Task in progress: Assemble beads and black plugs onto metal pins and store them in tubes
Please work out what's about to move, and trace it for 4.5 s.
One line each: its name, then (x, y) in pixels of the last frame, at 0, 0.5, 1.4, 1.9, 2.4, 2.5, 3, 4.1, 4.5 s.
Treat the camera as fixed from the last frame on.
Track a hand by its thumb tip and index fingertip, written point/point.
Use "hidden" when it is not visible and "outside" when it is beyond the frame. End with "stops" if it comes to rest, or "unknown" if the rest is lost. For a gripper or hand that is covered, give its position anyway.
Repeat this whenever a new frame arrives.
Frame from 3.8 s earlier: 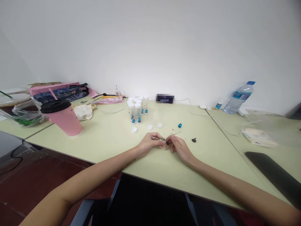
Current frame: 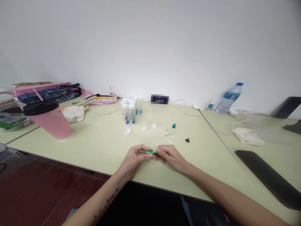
right hand: (158, 148)/(159, 160) (155, 154)/(157, 158) (156, 155)/(155, 147) (161, 149)/(154, 147) (167, 147)/(154, 149) (169, 145)/(154, 149) (171, 143)/(154, 148) (169, 144)/(155, 149) (168, 143)/(155, 150)

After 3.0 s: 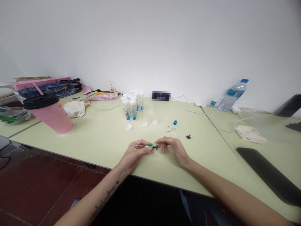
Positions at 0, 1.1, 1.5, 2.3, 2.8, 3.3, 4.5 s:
right hand: (173, 139)/(155, 144) (171, 140)/(156, 145) (170, 139)/(156, 146) (158, 146)/(155, 143) (164, 140)/(156, 144) (166, 140)/(156, 145) (166, 139)/(156, 144)

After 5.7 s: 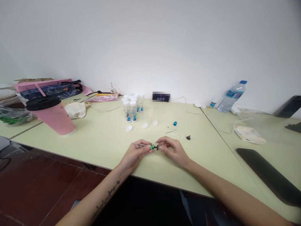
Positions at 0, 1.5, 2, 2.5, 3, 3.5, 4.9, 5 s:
right hand: (160, 146)/(156, 145) (159, 145)/(160, 154) (164, 141)/(159, 150) (165, 141)/(157, 147) (165, 141)/(156, 146) (164, 141)/(157, 144) (156, 150)/(156, 147) (156, 150)/(156, 149)

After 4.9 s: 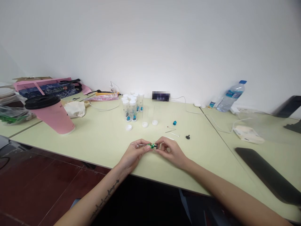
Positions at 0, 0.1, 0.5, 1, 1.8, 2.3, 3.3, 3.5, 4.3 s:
right hand: (155, 150)/(155, 147) (155, 149)/(156, 148) (159, 143)/(157, 148) (156, 147)/(157, 150) stops

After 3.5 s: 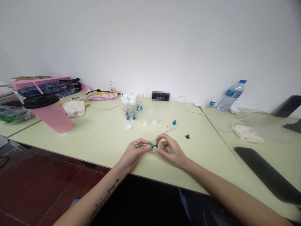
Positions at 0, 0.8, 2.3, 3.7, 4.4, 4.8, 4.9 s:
right hand: (156, 147)/(157, 144) (156, 147)/(156, 143) (157, 144)/(158, 149) (159, 142)/(157, 147) (162, 141)/(157, 146) (164, 139)/(157, 146) (165, 138)/(157, 142)

